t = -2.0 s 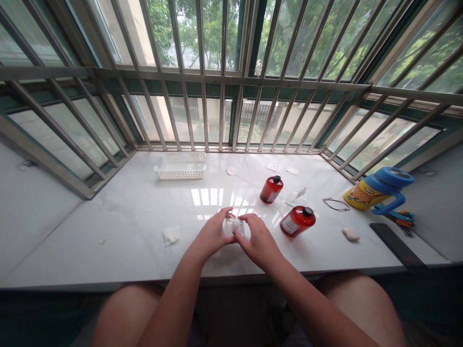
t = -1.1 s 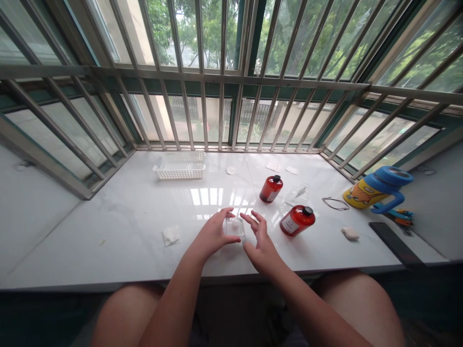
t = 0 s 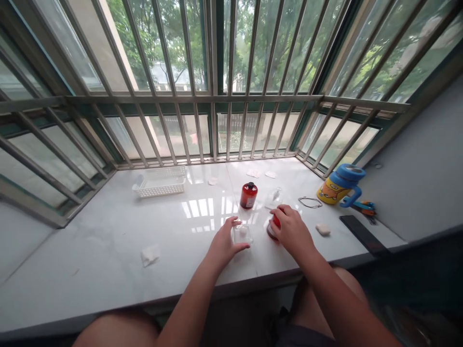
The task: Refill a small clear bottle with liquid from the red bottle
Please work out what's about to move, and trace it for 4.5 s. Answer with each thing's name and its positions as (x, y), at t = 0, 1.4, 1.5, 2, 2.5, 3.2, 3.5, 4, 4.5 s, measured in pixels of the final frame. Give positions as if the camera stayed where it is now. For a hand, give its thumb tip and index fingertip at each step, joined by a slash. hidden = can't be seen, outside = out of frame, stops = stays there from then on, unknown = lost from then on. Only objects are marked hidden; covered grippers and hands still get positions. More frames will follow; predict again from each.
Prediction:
red bottle with white label: (248, 197) (192, 215) (184, 218) (180, 219) (181, 219) (181, 219) (181, 219) (182, 234) (181, 239)
red bottle with white label: (274, 227) (309, 222) (309, 222) (309, 222) (309, 222) (309, 222) (298, 214) (282, 199) (282, 199)
clear square pump bottle: (242, 234) (264, 232) (264, 232) (264, 232) (260, 236) (247, 204) stops
clear square pump bottle: (272, 201) (272, 201) (267, 203) (244, 209) (220, 236) (220, 236) (220, 236) (220, 236) (222, 240)
small black bottle cap: (250, 185) (186, 203) (177, 207) (174, 207) (174, 208) (173, 207) (173, 207) (174, 224) (174, 226)
white pump head with tube: (276, 195) (276, 195) (276, 195) (276, 195) (276, 195) (276, 195) (276, 195) (276, 195) (228, 231)
left hand: (248, 247)/(240, 219) (197, 203)/(189, 197) (188, 205)/(179, 199) (184, 206)/(175, 201) (184, 205)/(175, 201) (184, 205)/(175, 202) (184, 205)/(175, 202) (184, 222)/(175, 216) (185, 224)/(176, 220)
right hand: (274, 219)/(271, 213) (278, 200)/(278, 189) (269, 196)/(269, 184) (239, 204)/(240, 201) (255, 240)/(254, 221) (254, 210)/(254, 197) (292, 209)/(298, 198) (237, 220)/(238, 206) (219, 231)/(217, 230)

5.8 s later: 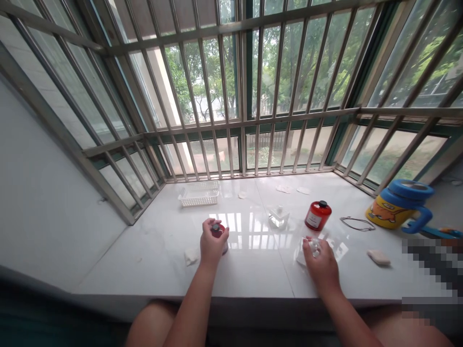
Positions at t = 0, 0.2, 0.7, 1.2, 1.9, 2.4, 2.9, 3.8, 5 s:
red bottle with white label: (222, 240) (226, 240) (238, 239) stops
small black bottle cap: (216, 227) (221, 227) (235, 226) (234, 227) (235, 228) (223, 224) (179, 247) (189, 242) (189, 242)
white pump head with tube: (315, 248) (313, 248) (306, 248) (305, 247) (318, 251) (318, 251) (319, 254) (320, 256) (317, 257)
left hand: (227, 228)/(215, 221) (230, 226)/(225, 223) (242, 230)/(234, 217) (238, 229)/(232, 221) (239, 231)/(236, 222) (228, 228)/(224, 222) (173, 251)/(181, 241) (234, 275)/(236, 283) (236, 272)/(236, 288)
right hand: (305, 241)/(310, 242) (303, 241)/(308, 242) (298, 242)/(301, 241) (299, 242)/(301, 242) (310, 247)/(311, 245) (310, 247)/(312, 245) (310, 248)/(313, 245) (308, 248)/(316, 247) (307, 251)/(306, 246)

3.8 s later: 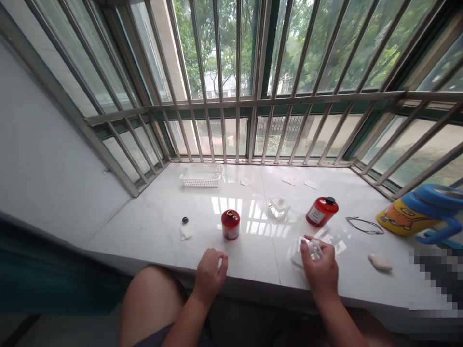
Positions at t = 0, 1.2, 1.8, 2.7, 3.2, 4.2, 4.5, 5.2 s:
clear square pump bottle: (303, 254) (300, 255) (298, 253) (299, 254) (268, 255) (271, 254) stops
white pump head with tube: (314, 251) (311, 252) (311, 250) (310, 249) (274, 250) (266, 251) stops
left hand: (224, 255)/(225, 262) (227, 253)/(225, 266) (228, 254)/(227, 267) (228, 253)/(227, 267) (262, 260)/(260, 244) (277, 259)/(272, 243) (276, 257)/(274, 243) (273, 257)/(269, 242)
right hand: (303, 242)/(312, 242) (302, 244)/(302, 239) (301, 243)/(302, 239) (300, 244)/(300, 239) (259, 255)/(273, 238) stops

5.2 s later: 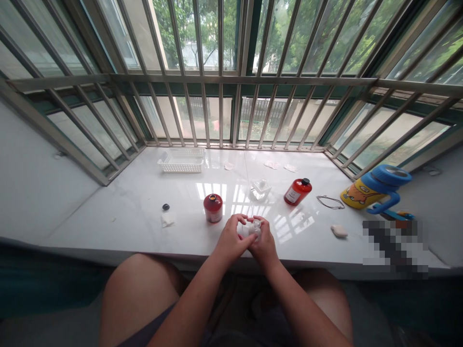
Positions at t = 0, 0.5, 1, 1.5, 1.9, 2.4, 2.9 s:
white pump head with tube: (243, 229) (248, 219) (246, 230) (173, 219) (178, 220) (171, 220) (171, 220)
left hand: (252, 236)/(249, 222) (253, 225)/(252, 218) (256, 235)/(258, 223) (171, 221)/(176, 212) (172, 221)/(178, 209) (218, 239)/(210, 252) (217, 233)/(213, 244)

